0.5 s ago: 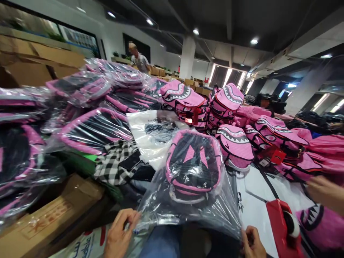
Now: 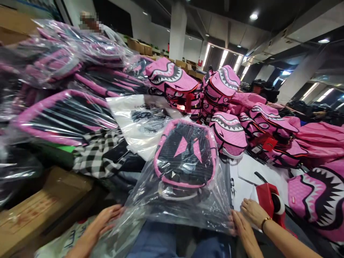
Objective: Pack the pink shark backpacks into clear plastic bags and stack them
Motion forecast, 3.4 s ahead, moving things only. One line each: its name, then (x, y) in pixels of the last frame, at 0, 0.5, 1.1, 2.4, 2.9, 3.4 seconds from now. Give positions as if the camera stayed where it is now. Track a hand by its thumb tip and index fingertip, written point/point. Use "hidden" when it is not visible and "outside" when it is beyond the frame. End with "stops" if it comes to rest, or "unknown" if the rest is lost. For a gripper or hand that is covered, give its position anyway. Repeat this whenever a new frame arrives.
clear plastic bag: (182, 186) (186, 185) (185, 172) (188, 168) (186, 166) (184, 165)
left hand: (114, 211)/(121, 216) (125, 193)/(130, 189) (130, 180)/(129, 192) (178, 178)/(167, 183) unknown

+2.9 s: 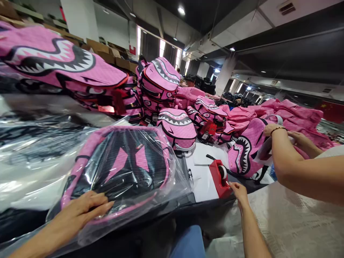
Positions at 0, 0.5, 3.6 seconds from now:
right hand: (229, 179)/(228, 185) (221, 196)/(222, 207) unknown

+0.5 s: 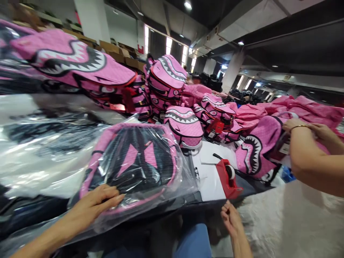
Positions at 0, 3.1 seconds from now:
clear plastic bag: (134, 178) (139, 172)
left hand: (125, 196)/(111, 210) (107, 193)/(103, 200)

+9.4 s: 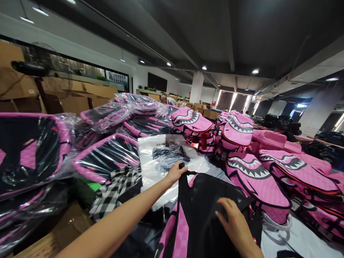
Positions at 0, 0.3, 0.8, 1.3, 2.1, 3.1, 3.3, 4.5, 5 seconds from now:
pink and black shark backpack: (209, 219) (211, 212) (214, 217) (217, 204) (210, 218) (210, 229) (212, 228) (211, 217) (214, 224)
left hand: (189, 168)/(185, 170) (196, 170)/(189, 173) (208, 177)/(202, 177) (251, 215)/(263, 203) unknown
right hand: (220, 211)/(216, 204) (202, 181)/(196, 171) (221, 245)/(217, 241) (258, 200)/(261, 203) (225, 187)/(230, 187) (225, 198)/(224, 195) (221, 190)/(223, 190) (215, 204)/(210, 195) (216, 191)/(207, 185)

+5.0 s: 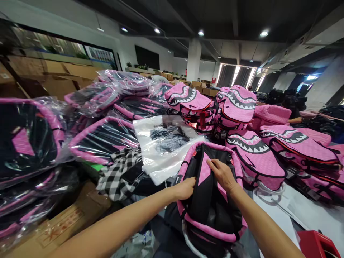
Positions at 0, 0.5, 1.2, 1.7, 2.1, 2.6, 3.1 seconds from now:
pink and black shark backpack: (211, 195) (211, 190) (204, 192) (202, 175) (193, 169) stops
clear plastic bag: hidden hidden hidden hidden (171, 147) (168, 147) (156, 159)
right hand: (214, 167)/(205, 162) (212, 174)/(205, 170) (217, 197)/(212, 194) (195, 205)/(196, 198) (174, 166)/(175, 162) (193, 129)/(192, 133) (171, 184)/(171, 181)

